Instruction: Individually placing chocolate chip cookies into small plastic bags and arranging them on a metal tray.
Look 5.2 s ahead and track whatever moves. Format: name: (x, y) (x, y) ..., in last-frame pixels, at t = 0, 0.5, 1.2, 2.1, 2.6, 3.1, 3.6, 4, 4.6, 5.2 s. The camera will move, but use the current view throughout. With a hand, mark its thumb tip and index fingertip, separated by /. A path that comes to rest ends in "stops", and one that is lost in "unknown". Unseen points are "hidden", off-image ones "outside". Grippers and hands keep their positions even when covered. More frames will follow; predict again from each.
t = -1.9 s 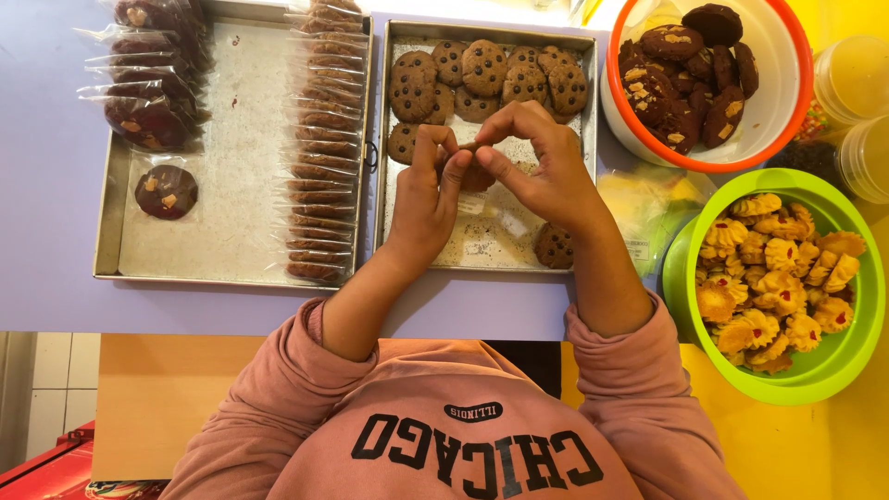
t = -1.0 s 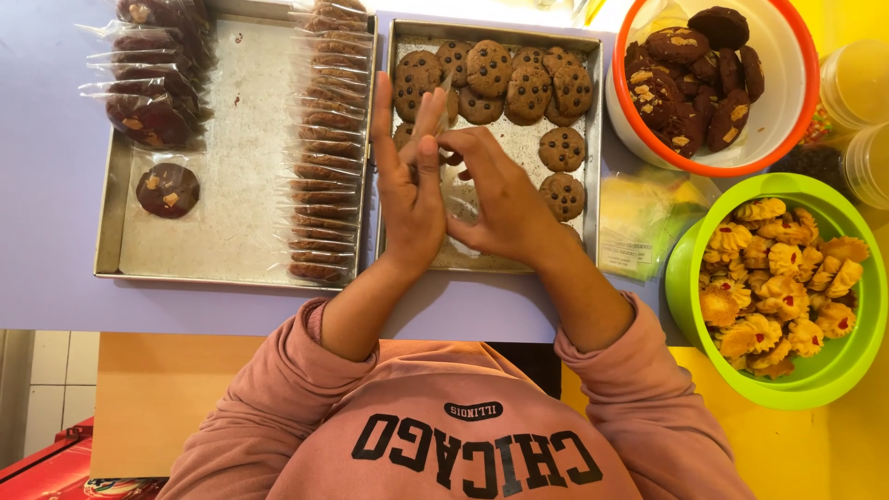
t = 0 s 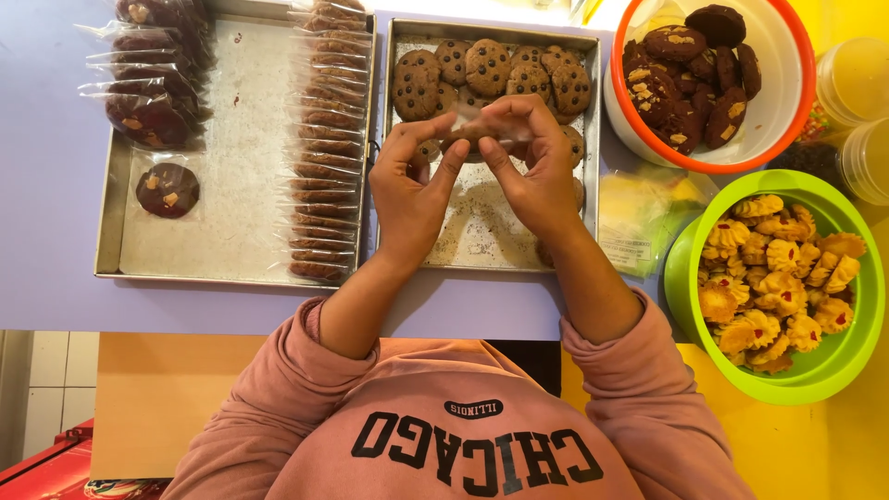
bagged chocolate chip cookie: (467, 142) (467, 138) (463, 136) (467, 148) (463, 154) (396, 237) (312, 283) (308, 279) (326, 216) (341, 214)
large metal tray: (238, 140) (238, 140) (238, 140) (238, 140) (238, 140) (238, 140) (247, 137) (233, 145) (187, 195) (190, 196)
left hand: (464, 142)/(454, 119) (446, 134)/(455, 137) (436, 142)/(435, 149) (435, 137)/(422, 162) (438, 142)/(429, 119) (209, 166)/(228, 156) (100, 167)/(96, 173) (103, 187)/(100, 200) (128, 299)/(123, 304) (279, 197)/(259, 190)
right hand: (477, 139)/(486, 116) (490, 121)/(488, 130) (498, 123)/(500, 153) (495, 130)/(515, 170) (534, 129)/(531, 113) (381, 246)/(379, 228) (308, 276)/(295, 284) (318, 264)/(301, 269) (323, 230)/(320, 233) (354, 164)/(332, 142)

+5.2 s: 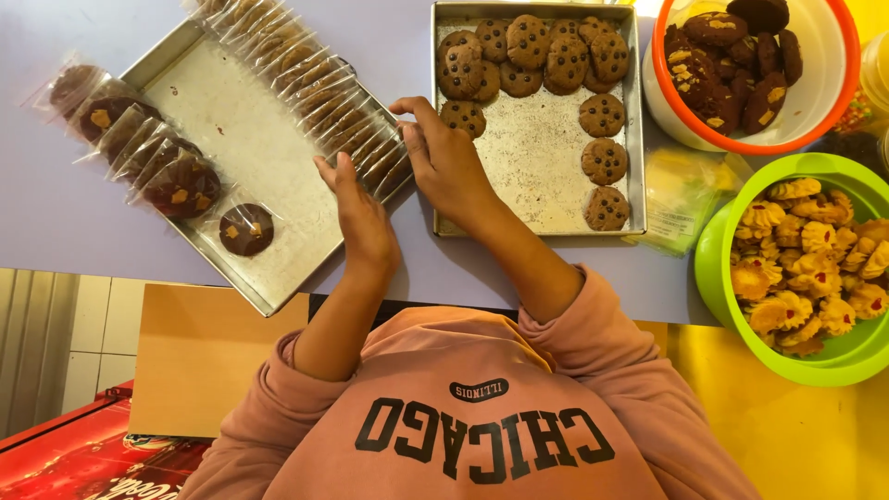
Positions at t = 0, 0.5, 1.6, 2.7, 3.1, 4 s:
bagged dark almond cookie: (246, 229) (246, 229) (252, 228) (261, 221) (399, 179) (451, 136)
left hand: (339, 158)/(315, 156) (315, 134)/(313, 130) (283, 247)/(219, 205) (288, 235)/(240, 195) (419, 203)/(366, 140) (428, 155)/(425, 186)
right hand: (409, 130)/(390, 109) (416, 130)/(401, 98) (415, 136)/(410, 103) (431, 121)/(433, 93) (405, 197)/(412, 162) (489, 150)/(472, 170)

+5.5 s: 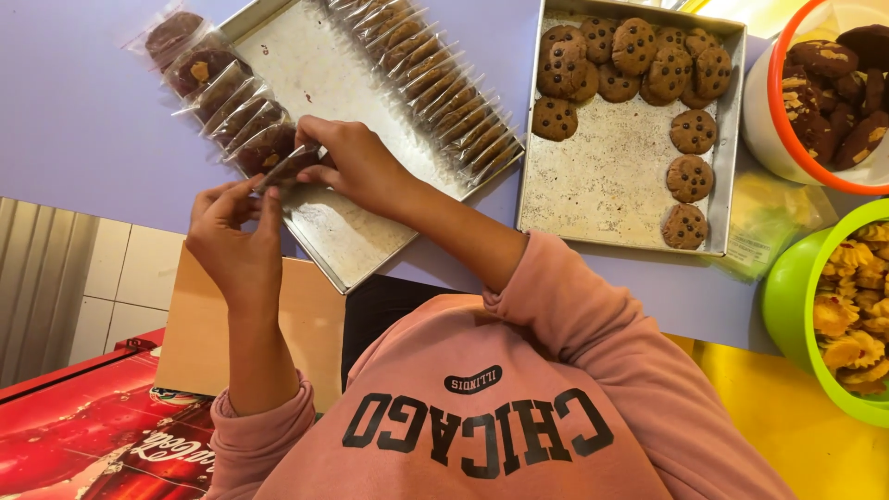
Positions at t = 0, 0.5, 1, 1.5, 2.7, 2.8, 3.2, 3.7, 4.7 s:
large metal tray: (351, 122) (352, 124) (364, 98) (405, 79) stops
bagged dark almond cookie: (289, 168) (334, 70) stops
yellow-green pack of plastic bags: (768, 222) (768, 222) (768, 222) (768, 222) (768, 222) (788, 204) (774, 205) (797, 216) (775, 246)
left hand: (269, 191)/(256, 176) (270, 199)/(240, 180) (245, 142)/(231, 95) (303, 76)/(312, 47) (654, 134)/(686, 120) (653, 135)/(683, 120) (655, 160)/(681, 143) (672, 184)/(696, 176) (703, 235)/(764, 161)
right hand: (301, 174)/(297, 148) (306, 184)/(305, 102) (544, 151)/(573, 97) (535, 244)/(525, 238) (734, 207)/(746, 197) (732, 208)/(756, 190) (749, 197)/(755, 212) (805, 213)/(789, 220) outside

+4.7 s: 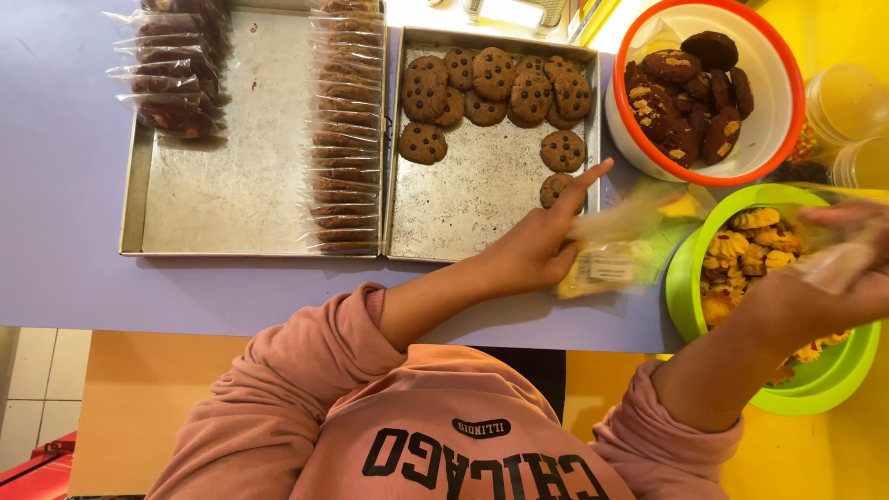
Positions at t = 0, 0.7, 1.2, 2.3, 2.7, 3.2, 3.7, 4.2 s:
yellow-green pack of plastic bags: (625, 247) (641, 213) stops
small clear plastic bag: (835, 264) (487, 129) (498, 134) (494, 124) (476, 127) (466, 131) stops
dark chocolate almond cookie: (721, 136) (721, 136) (721, 136) (721, 136) (721, 136) (732, 113) (746, 114) (748, 117)
left hand: (572, 244)/(603, 164) (496, 138)/(507, 107) (480, 138)/(492, 111) (481, 131)/(483, 115) (475, 130)/(483, 124) stops
right hand: (874, 230)/(819, 228) (485, 111)/(497, 118) (503, 112)/(540, 95) (558, 94)/(567, 86) (578, 86)/(585, 55) (715, 126)/(741, 90) (722, 124)/(752, 98) (759, 148)/(788, 93)

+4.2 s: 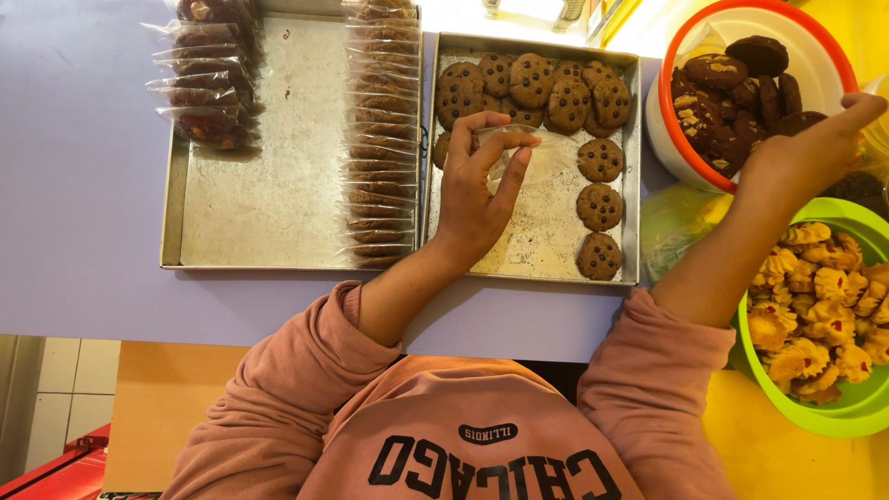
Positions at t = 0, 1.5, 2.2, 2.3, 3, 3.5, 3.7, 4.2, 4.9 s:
small clear plastic bag: (508, 150) (519, 144) (528, 138) (521, 143) (523, 151) (515, 153) (515, 145) (542, 157) (544, 152)
dark chocolate almond cookie: (797, 128) (581, 131) (563, 141) (560, 144) (534, 157) (518, 159) (512, 154) (541, 167) (547, 158)
left hand: (524, 152)/(533, 139) (520, 146)/(527, 141) (520, 148)/(522, 112) (522, 147)/(492, 93) (518, 151)/(479, 97) (527, 151)/(470, 93) (524, 150)/(474, 95) (535, 168)/(557, 150) (523, 146)/(507, 107)
right hand: (808, 160)/(844, 105) (604, 126)/(619, 111) (587, 130)/(598, 117) (583, 133)/(595, 122) (552, 143)/(571, 135) (607, 142)/(574, 119) (616, 124)/(625, 96) (573, 153)/(552, 104) (537, 166)/(548, 132)

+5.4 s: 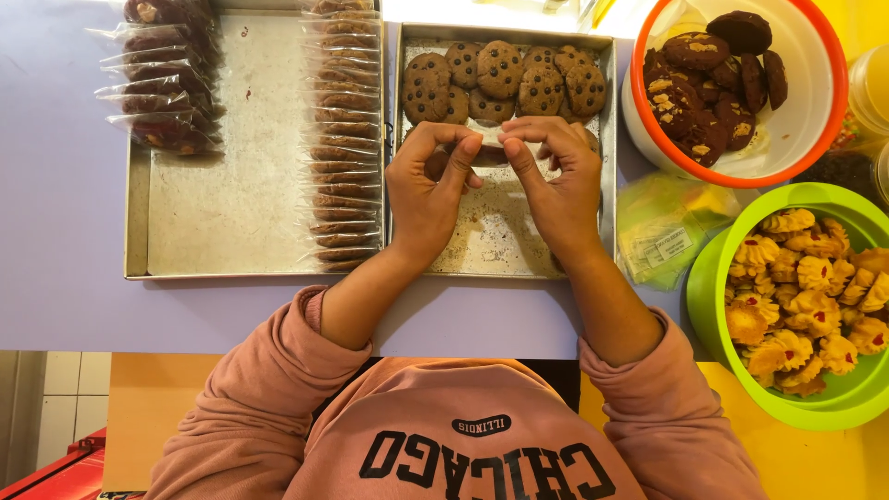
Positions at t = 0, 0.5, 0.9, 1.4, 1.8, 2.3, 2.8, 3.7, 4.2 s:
small clear plastic bag: (490, 146) (492, 142) (493, 129) (491, 133) (493, 137) (498, 137) (498, 137) (503, 130) (517, 133)
dark chocolate almond cookie: (490, 153) (492, 144) (493, 129) (491, 133) (493, 137) (498, 137) (498, 137) (503, 129) (517, 133)
left hand: (473, 136)/(475, 142) (464, 134)/(471, 140) (465, 139)/(466, 152) (472, 139)/(461, 156) (471, 143)/(459, 166) (471, 144)/(461, 169) (473, 141)/(463, 166) (474, 146)/(461, 137) (485, 204)/(530, 137)
right hand: (501, 140)/(501, 139) (525, 134)/(518, 137) (544, 131)/(530, 146) (530, 140)/(525, 169) (535, 143)/(535, 180) (536, 141)/(544, 182) (541, 142)/(548, 182) (538, 135)/(546, 163) (551, 129)/(554, 132)

